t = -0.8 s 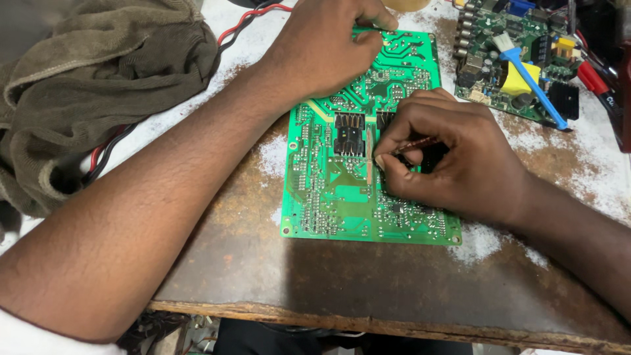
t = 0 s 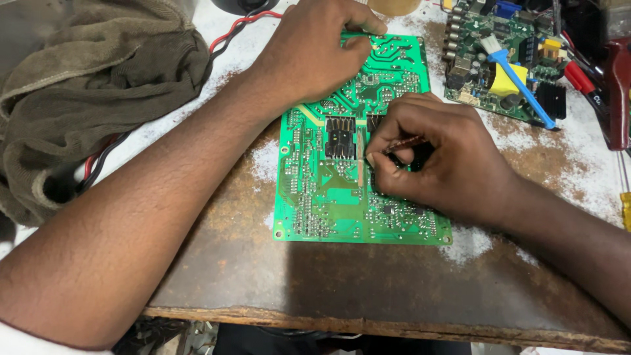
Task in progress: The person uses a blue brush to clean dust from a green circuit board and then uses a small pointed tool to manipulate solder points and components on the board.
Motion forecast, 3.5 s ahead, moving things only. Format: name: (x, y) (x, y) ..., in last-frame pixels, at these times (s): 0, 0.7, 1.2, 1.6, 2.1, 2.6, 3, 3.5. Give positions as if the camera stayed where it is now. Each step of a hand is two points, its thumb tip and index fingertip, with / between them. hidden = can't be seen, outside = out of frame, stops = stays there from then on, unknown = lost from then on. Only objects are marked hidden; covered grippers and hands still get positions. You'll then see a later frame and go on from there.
right hand: (378, 165)/(385, 160) (375, 168)/(386, 162) (377, 171)/(387, 165) (376, 172)/(386, 167) (375, 179)/(385, 174) (374, 178)/(384, 173) (380, 167)/(372, 156) (386, 148)/(377, 131)

